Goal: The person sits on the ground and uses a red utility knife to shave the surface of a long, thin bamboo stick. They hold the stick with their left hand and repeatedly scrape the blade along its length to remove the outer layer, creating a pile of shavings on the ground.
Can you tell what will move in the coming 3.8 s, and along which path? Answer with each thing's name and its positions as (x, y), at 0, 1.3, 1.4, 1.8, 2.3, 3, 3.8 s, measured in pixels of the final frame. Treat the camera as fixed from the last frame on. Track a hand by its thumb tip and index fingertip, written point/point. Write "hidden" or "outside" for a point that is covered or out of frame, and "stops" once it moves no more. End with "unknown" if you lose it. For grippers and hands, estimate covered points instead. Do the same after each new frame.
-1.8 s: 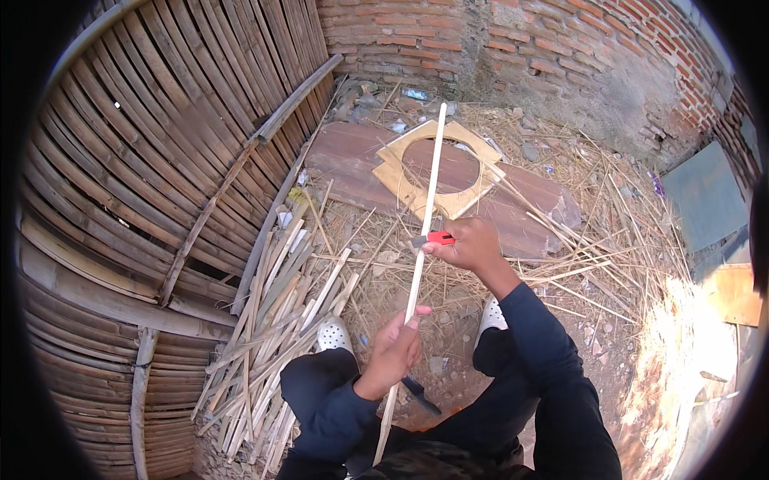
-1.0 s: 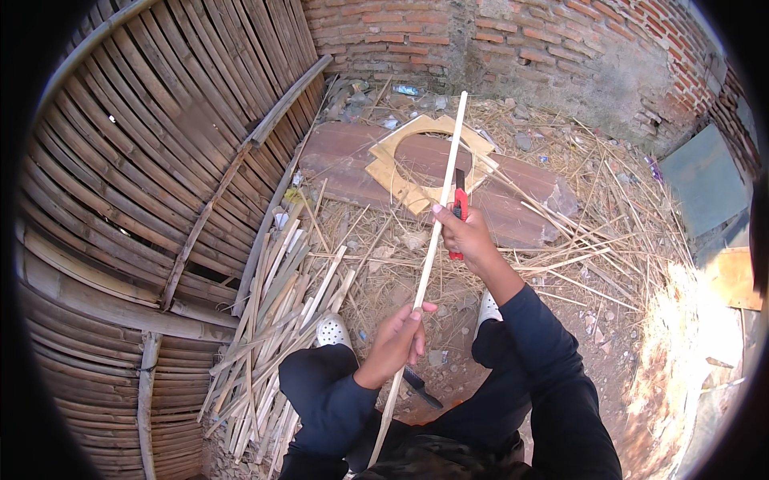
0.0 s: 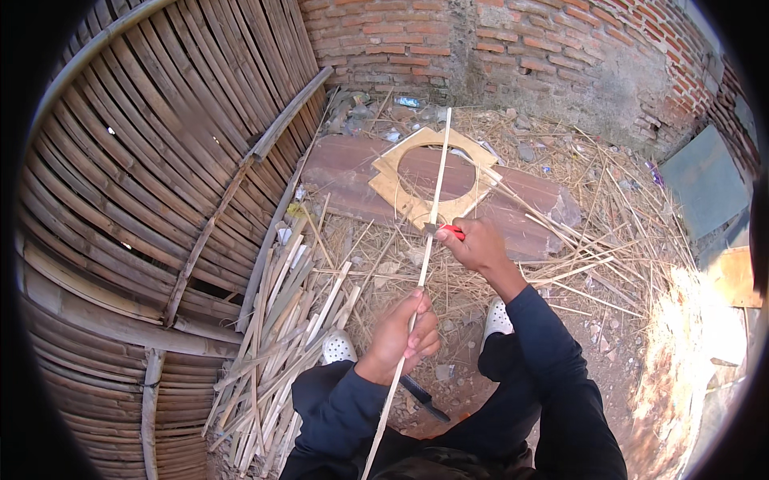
long thin bamboo stick: (421, 288) (415, 294) (417, 295) (428, 302) (408, 290) (447, 311) (408, 296)
red utility knife: (451, 230) (444, 246) (444, 251) (467, 214) (425, 295) (515, 200) (434, 270)
left hand: (415, 290)/(422, 307) (417, 310)/(423, 327) (419, 314)/(424, 330) (439, 328)/(439, 341) (414, 312)/(421, 309) (432, 354)/(439, 341) (416, 310)/(424, 306)
right hand: (431, 242)/(454, 242) (421, 266)/(449, 260) (424, 268)/(451, 261) (455, 215)/(480, 225) (409, 309)/(436, 293) (494, 190)/(506, 214) (416, 282)/(445, 278)

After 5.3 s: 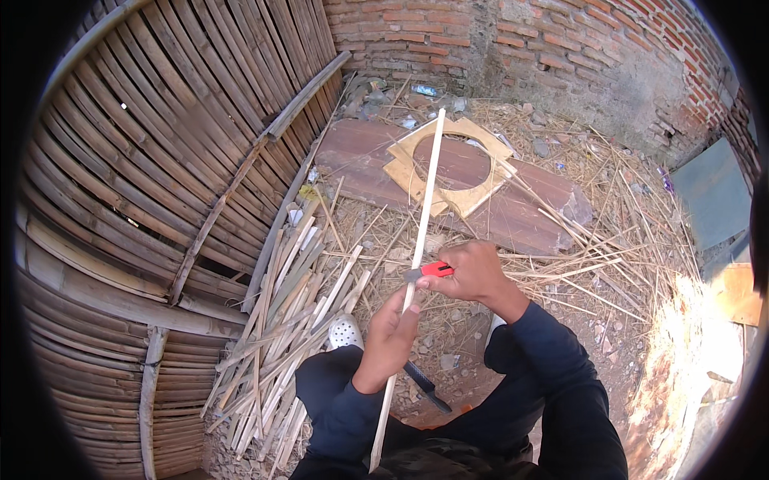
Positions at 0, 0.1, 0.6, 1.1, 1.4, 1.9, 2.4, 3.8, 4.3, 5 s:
long thin bamboo stick: (410, 292) (412, 291) (416, 271) (439, 291) (420, 271) (423, 287) (416, 287) (432, 293) (435, 329) (431, 294)
red utility knife: (435, 270) (436, 268) (432, 282) (492, 207) (439, 277) (522, 190) (444, 256) (470, 223) (543, 194) (482, 223)
left hand: (417, 308)/(421, 287) (419, 309)/(422, 287) (419, 308)/(420, 285) (439, 320)/(444, 296) (421, 310)/(425, 286) (421, 327)/(427, 303) (424, 310)/(427, 285) (430, 329)/(434, 303) (406, 395)/(420, 379) (442, 302)/(449, 285)
right hand: (419, 286)/(451, 274) (418, 284)/(451, 271) (416, 294)/(452, 278) (475, 206)/(496, 224) (421, 299)/(454, 278) (512, 192)/(521, 216) (427, 276)/(460, 258) (452, 231)/(478, 237) (540, 190)/(545, 220) (474, 231)/(479, 243)

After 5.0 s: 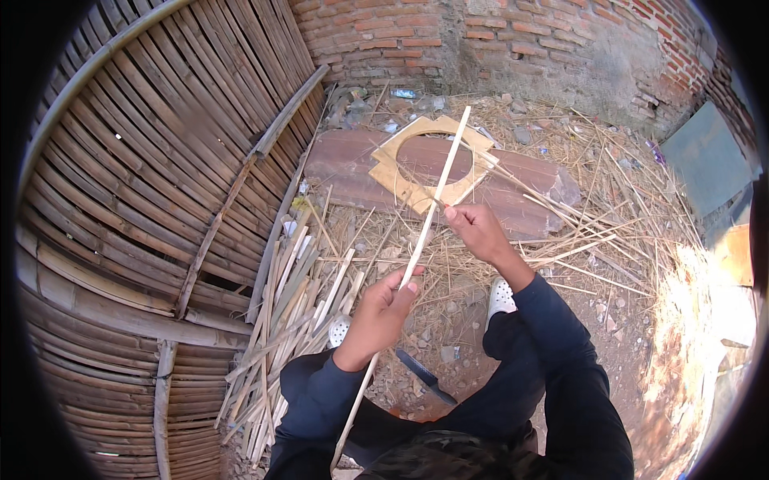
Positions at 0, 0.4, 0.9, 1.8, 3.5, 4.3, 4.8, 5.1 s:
red utility knife: (451, 210) (437, 253) (448, 203) (436, 226) (432, 260) (442, 231) (504, 178) (425, 257)
left hand: (416, 287)/(424, 271) (410, 280)/(410, 255) (413, 292)/(410, 264) (403, 301)/(399, 273) (407, 299)/(407, 273) (406, 315)/(407, 286) (409, 307)/(418, 289) (401, 291)/(409, 279)
right hand: (441, 217)/(453, 230) (416, 272)/(450, 255) (425, 220)/(459, 220) (418, 235)/(448, 235) (417, 269)/(445, 258) (429, 238)/(458, 237) (496, 182)/(510, 205) (411, 264)/(444, 259)

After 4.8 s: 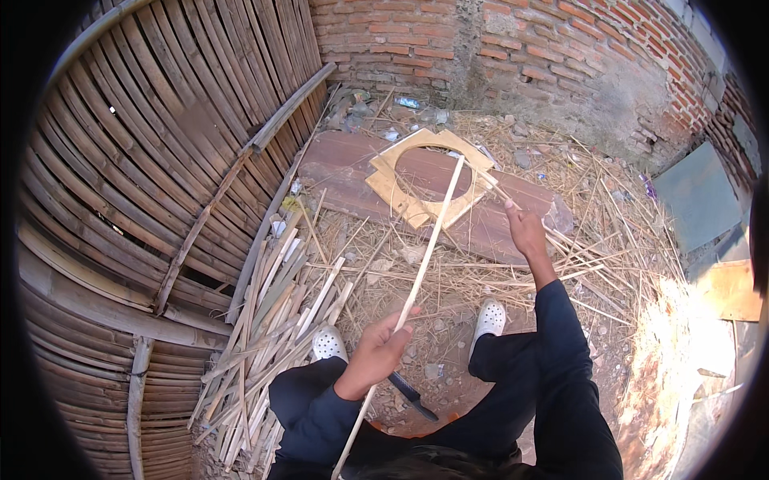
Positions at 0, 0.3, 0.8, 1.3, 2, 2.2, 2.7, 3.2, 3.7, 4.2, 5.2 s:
long thin bamboo stick: (405, 314) (401, 302) (411, 309) (433, 337) (398, 310) (408, 315) (403, 320) (391, 309) (404, 317) (418, 329) (399, 315)
red utility knife: (511, 204) (429, 279) (446, 251) (435, 262) (419, 279) (435, 247) (434, 257) (409, 309) (441, 243) (470, 216) (481, 226)
left hand: (412, 330)/(420, 312) (405, 314)/(412, 301) (413, 337)/(413, 316) (420, 363)/(426, 347) (409, 329)/(417, 318) (417, 339)/(427, 331) (419, 352)/(415, 336) (415, 357)/(408, 335) (421, 363)/(413, 335) (429, 377)/(421, 353) (399, 346)/(410, 335)
right hand: (503, 208)/(512, 231) (415, 286)/(447, 282) (428, 269)/(454, 261) (543, 195)/(540, 223) (404, 285)/(435, 277) (416, 266)/(445, 266) (417, 268)/(442, 271) (398, 308)/(428, 298) (418, 258)/(445, 257) (454, 219)/(476, 227) (476, 226)/(490, 243)

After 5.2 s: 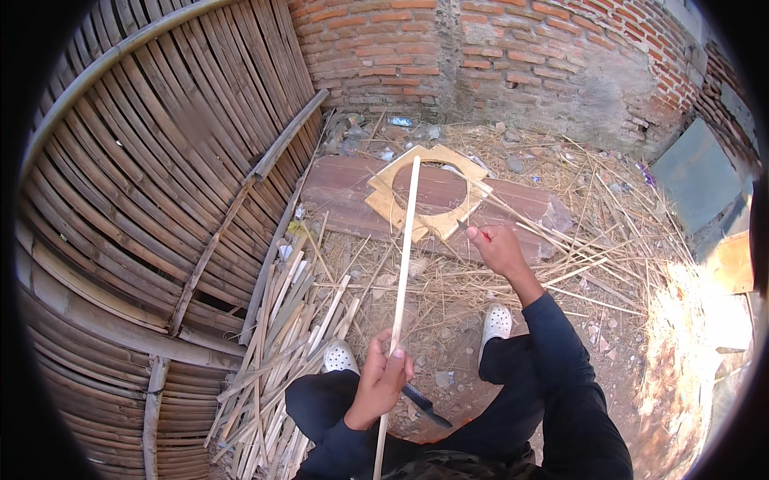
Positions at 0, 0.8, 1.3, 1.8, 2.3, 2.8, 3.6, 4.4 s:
long thin bamboo stick: (398, 317) (413, 290) (421, 297) (454, 337) (395, 307) (402, 311) (415, 312) (401, 310)
red utility knife: (473, 230) (441, 258) (460, 235) (444, 261) (427, 289) (424, 290) (448, 248) (431, 294)
left hand: (399, 345)/(410, 335) (417, 294)/(418, 312) (423, 305)/(421, 326) (443, 373)/(437, 387) (388, 311)/(395, 334) (402, 318)/(405, 345) (416, 331)/(414, 356) (403, 326)/(405, 349)
right hand: (467, 231)/(485, 247) (429, 264)/(453, 258) (443, 242)/(467, 239) (527, 189)/(534, 208) (412, 295)/(437, 288) (409, 296)/(438, 290) (435, 256)/(461, 253) (417, 302)/(445, 290)

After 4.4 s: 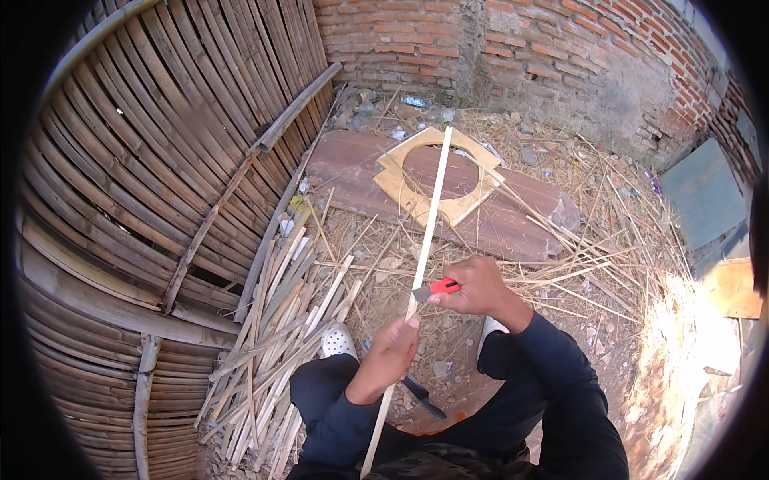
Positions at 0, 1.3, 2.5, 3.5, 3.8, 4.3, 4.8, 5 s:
long thin bamboo stick: (413, 302) (408, 311) (410, 307) (446, 318) (507, 371) (431, 316) (427, 304) (422, 297)
red utility knife: (443, 287) (432, 284) (437, 281) (492, 219) (485, 226) (471, 240) (472, 228) (453, 264)
left hand: (415, 320)/(415, 344) (411, 333)/(410, 354) (418, 334)/(418, 326) (448, 380)/(443, 368) (447, 425)/(454, 419) (426, 370)/(432, 365) (444, 286)/(453, 290) (434, 280)/(443, 287)
right hand: (430, 295)/(457, 283) (422, 285)/(451, 274) (421, 297)/(452, 278) (476, 223)/(503, 222) (525, 188)/(535, 214) (451, 237)/(455, 250) (457, 231)/(465, 238) (436, 274)/(460, 269)

